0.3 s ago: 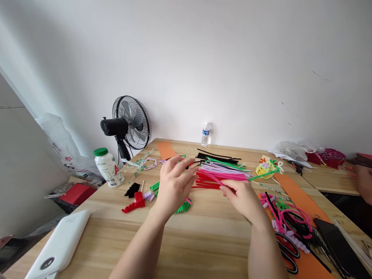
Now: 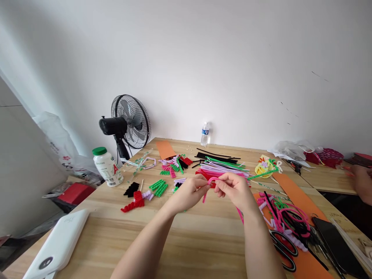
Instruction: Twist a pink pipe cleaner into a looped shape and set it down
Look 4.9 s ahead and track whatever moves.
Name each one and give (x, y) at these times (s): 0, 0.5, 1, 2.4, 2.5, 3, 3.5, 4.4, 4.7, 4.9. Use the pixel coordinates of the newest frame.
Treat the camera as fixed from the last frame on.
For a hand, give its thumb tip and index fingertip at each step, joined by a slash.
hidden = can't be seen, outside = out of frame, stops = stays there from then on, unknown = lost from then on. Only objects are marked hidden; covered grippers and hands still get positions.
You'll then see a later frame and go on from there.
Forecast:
pink pipe cleaner: (216, 181) (214, 202) (212, 221) (209, 218) (209, 218) (207, 219) (200, 212) (204, 217) (205, 218) (209, 215)
left hand: (212, 185)/(210, 195) (213, 192)/(211, 196) (211, 208)/(208, 212) (208, 207)/(206, 210) (207, 206)/(205, 211) (203, 203)/(201, 205) (202, 204)/(202, 206) (208, 214)/(210, 218) (209, 210)/(207, 220) (209, 209)/(206, 221)
right hand: (216, 180)/(216, 184) (211, 184)/(210, 187) (209, 202)/(206, 208) (207, 213)/(207, 215) (208, 214)/(206, 216) (209, 226)/(208, 223) (208, 220)/(202, 223) (210, 213)/(209, 204) (206, 218)/(203, 209) (206, 217)/(204, 210)

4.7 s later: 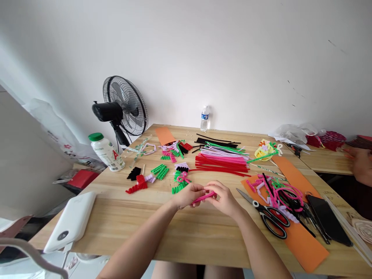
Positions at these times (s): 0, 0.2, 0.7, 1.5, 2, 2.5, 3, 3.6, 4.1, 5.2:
pink pipe cleaner: (205, 197) (209, 194) (204, 195) (208, 199) (208, 185) (209, 194) (216, 198) (206, 194) (206, 184) (208, 186)
left hand: (208, 190)/(207, 199) (209, 190)/(206, 200) (202, 189)/(208, 199) (208, 198)/(207, 204) (206, 187)/(205, 193) (205, 193)/(205, 199) (211, 199)/(211, 206) (204, 193)/(204, 201) (203, 183)/(204, 192) (206, 187)/(207, 192)
right hand: (206, 198)/(203, 189) (206, 196)/(204, 190) (209, 192)/(207, 194) (209, 192)/(208, 195) (216, 184)/(214, 183) (211, 193)/(206, 196) (210, 191)/(213, 193) (208, 191)/(207, 198) (206, 189)/(207, 196) (207, 190)/(207, 195)

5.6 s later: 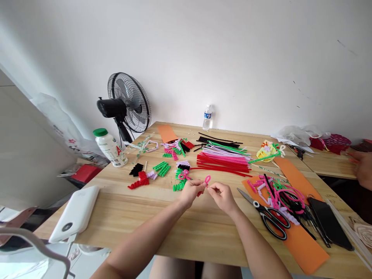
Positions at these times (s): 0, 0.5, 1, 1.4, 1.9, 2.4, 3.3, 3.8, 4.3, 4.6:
left hand: (209, 183)/(205, 191) (205, 180)/(207, 184) (206, 180)/(206, 184) (207, 180)/(205, 187) (207, 184)/(203, 191) (205, 179)/(204, 186) stops
right hand: (208, 188)/(210, 195) (205, 191)/(202, 190) (206, 190)/(206, 191) (205, 192)/(203, 196) (210, 191)/(210, 195) (210, 184)/(210, 190) (206, 190)/(206, 194) (205, 189)/(209, 195) (203, 192)/(205, 194) (204, 193)/(205, 194)

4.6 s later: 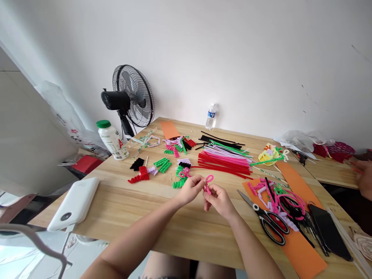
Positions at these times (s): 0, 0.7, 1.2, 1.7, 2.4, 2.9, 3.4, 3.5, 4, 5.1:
left hand: (208, 179)/(206, 187) (210, 189)/(209, 180) (212, 189)/(209, 183) (212, 184)/(209, 188) (211, 186)/(208, 189) (209, 182)/(207, 190) (207, 178)/(209, 191) (205, 176)/(210, 191) (211, 183)/(213, 195) (208, 181)/(207, 188)
right hand: (205, 193)/(206, 194) (211, 188)/(212, 184) (212, 185)/(212, 190) (213, 184)/(214, 191) (214, 185)/(214, 193) (215, 184)/(215, 192) (219, 182)/(216, 188) (221, 182)/(217, 188) (220, 187)/(217, 191) (215, 189)/(214, 189)

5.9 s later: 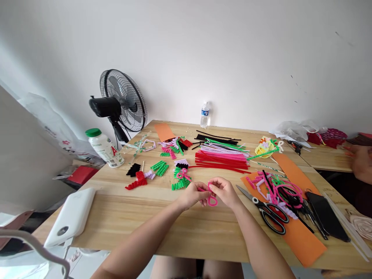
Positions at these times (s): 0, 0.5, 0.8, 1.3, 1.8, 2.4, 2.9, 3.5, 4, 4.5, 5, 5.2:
pink pipe cleaner: (211, 195) (211, 194) (212, 194) (212, 197) (212, 196) (212, 197) (210, 194) (212, 195) (209, 188) stops
left hand: (215, 193)/(212, 195) (214, 191)/(208, 192) (214, 193)/(210, 193) (216, 196)/(210, 196) (215, 192)/(207, 194) (213, 197)/(209, 197) (213, 191)/(207, 193) (215, 192)/(208, 193) (211, 186)/(206, 188) (213, 189)/(211, 192) (211, 186)/(212, 194) (208, 183)/(214, 191)
right hand: (209, 186)/(209, 184) (212, 185)/(209, 183) (214, 184)/(206, 184) (212, 187)/(205, 189) (213, 186)/(208, 189) (215, 188)/(212, 195) (213, 187)/(208, 191) (215, 188)/(210, 193) (214, 180)/(210, 176) (209, 182)/(207, 187) (210, 181)/(208, 187) (213, 179)/(209, 183)

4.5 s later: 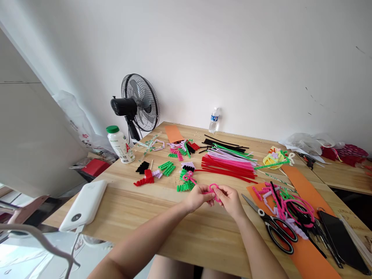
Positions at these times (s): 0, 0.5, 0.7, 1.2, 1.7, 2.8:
pink pipe cleaner: (214, 193) (215, 194) (216, 194) (217, 193) (159, 160) hidden
left hand: (219, 195)/(216, 198) (217, 193)/(217, 200) (214, 189)/(219, 198) (217, 193)/(216, 197) (159, 161)/(159, 164) (166, 163)/(153, 157)
right hand: (215, 188)/(213, 193) (216, 187)/(213, 192) (219, 185)/(214, 189) (222, 183)/(219, 193) (217, 187)/(215, 191) (211, 194)/(211, 198)

